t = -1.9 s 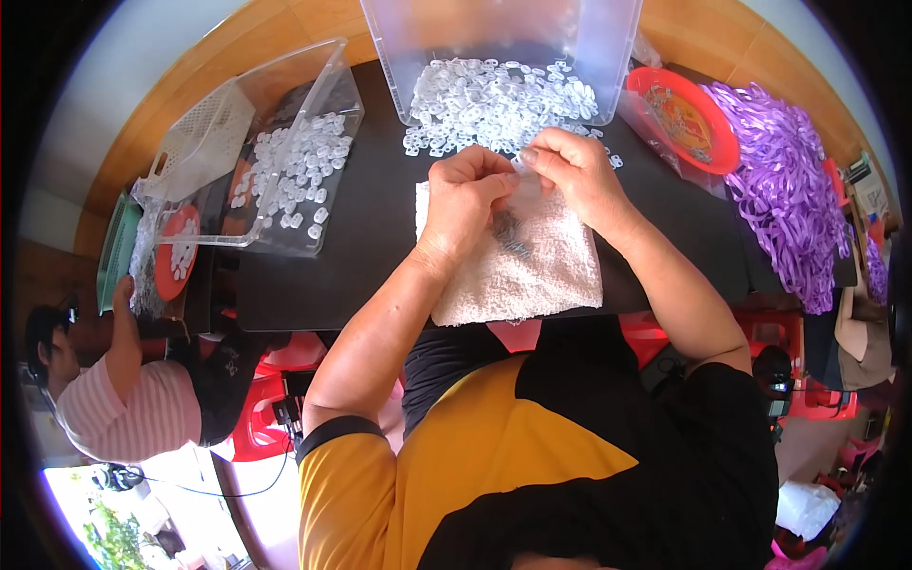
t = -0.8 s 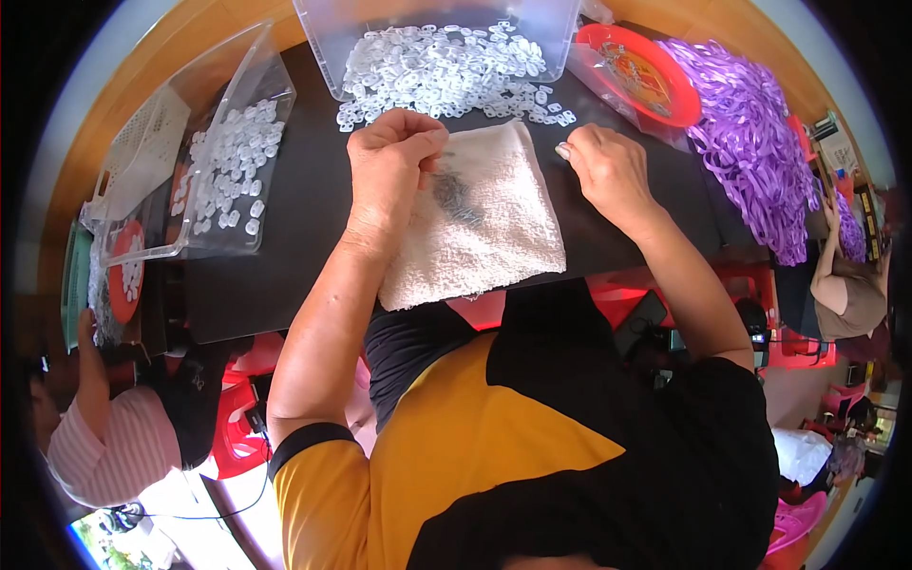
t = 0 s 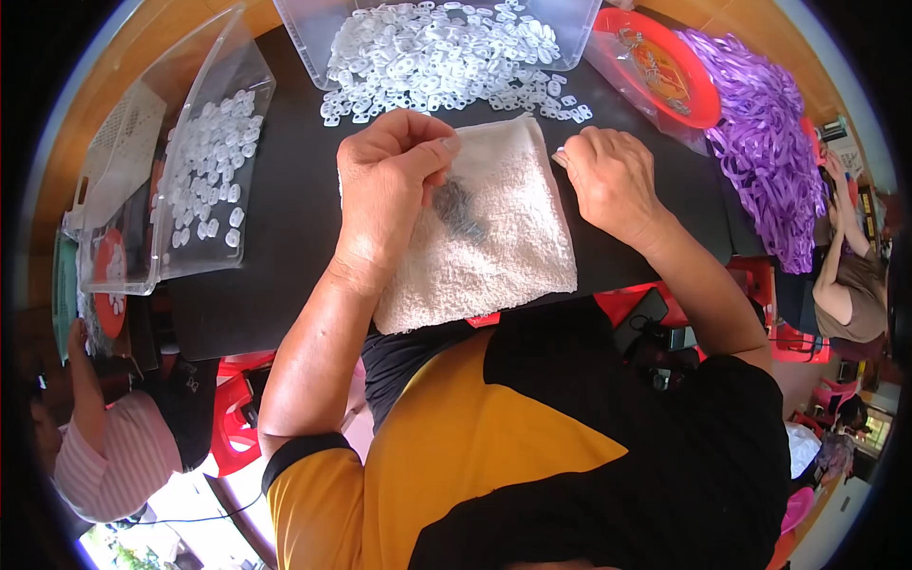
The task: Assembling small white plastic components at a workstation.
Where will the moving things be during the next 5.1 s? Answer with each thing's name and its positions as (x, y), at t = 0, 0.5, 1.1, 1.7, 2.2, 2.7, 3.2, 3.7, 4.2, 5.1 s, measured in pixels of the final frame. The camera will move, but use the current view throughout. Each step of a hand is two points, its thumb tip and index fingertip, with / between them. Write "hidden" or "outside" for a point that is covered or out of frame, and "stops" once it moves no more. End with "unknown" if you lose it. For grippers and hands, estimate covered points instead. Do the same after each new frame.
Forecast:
small white plastic clip piece: (560, 155) (554, 161) (551, 158) (543, 149) (544, 141) (454, 154) (436, 191) (433, 197) (434, 197) (439, 204)
left hand: (448, 141)/(454, 144) (451, 148)/(456, 147) (445, 143)/(451, 142) (433, 128)/(434, 129) (423, 143)/(420, 143) (396, 193)/(397, 187) (443, 217)/(437, 181) (435, 217)/(430, 187) (423, 210)/(423, 194) (429, 212)/(427, 195)
right hand: (566, 159)/(580, 161) (567, 162)/(578, 163) (570, 159)/(577, 158) (559, 155)/(569, 155) (550, 140)/(568, 144) (465, 158)/(483, 158) (439, 186)/(455, 204) (433, 196)/(465, 208) (435, 197)/(470, 207) (440, 202)/(471, 202)

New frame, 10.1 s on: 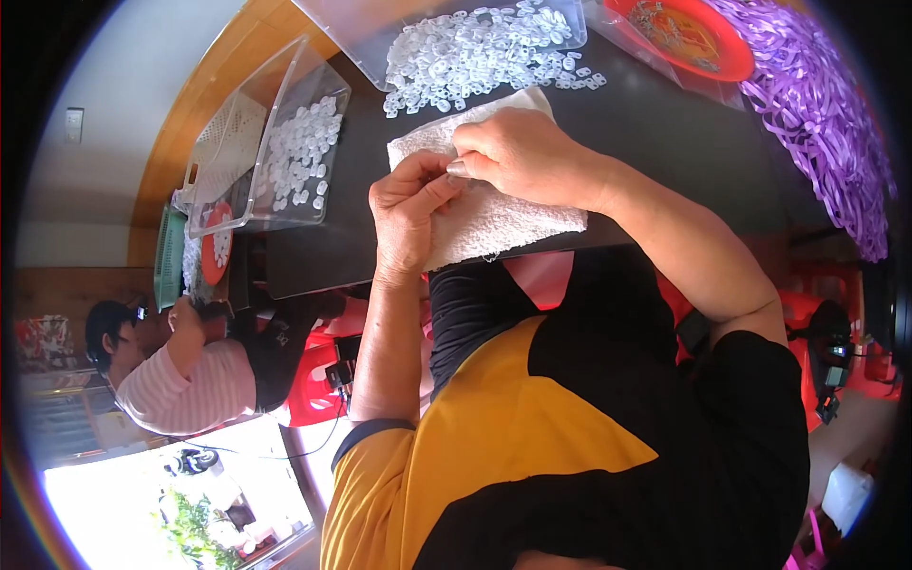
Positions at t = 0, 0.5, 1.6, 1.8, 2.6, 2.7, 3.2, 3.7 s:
right hand: (470, 164)/(487, 167) (471, 176)/(481, 174) (494, 179)/(488, 175) (496, 178)/(496, 171) (486, 164)/(491, 155) stops

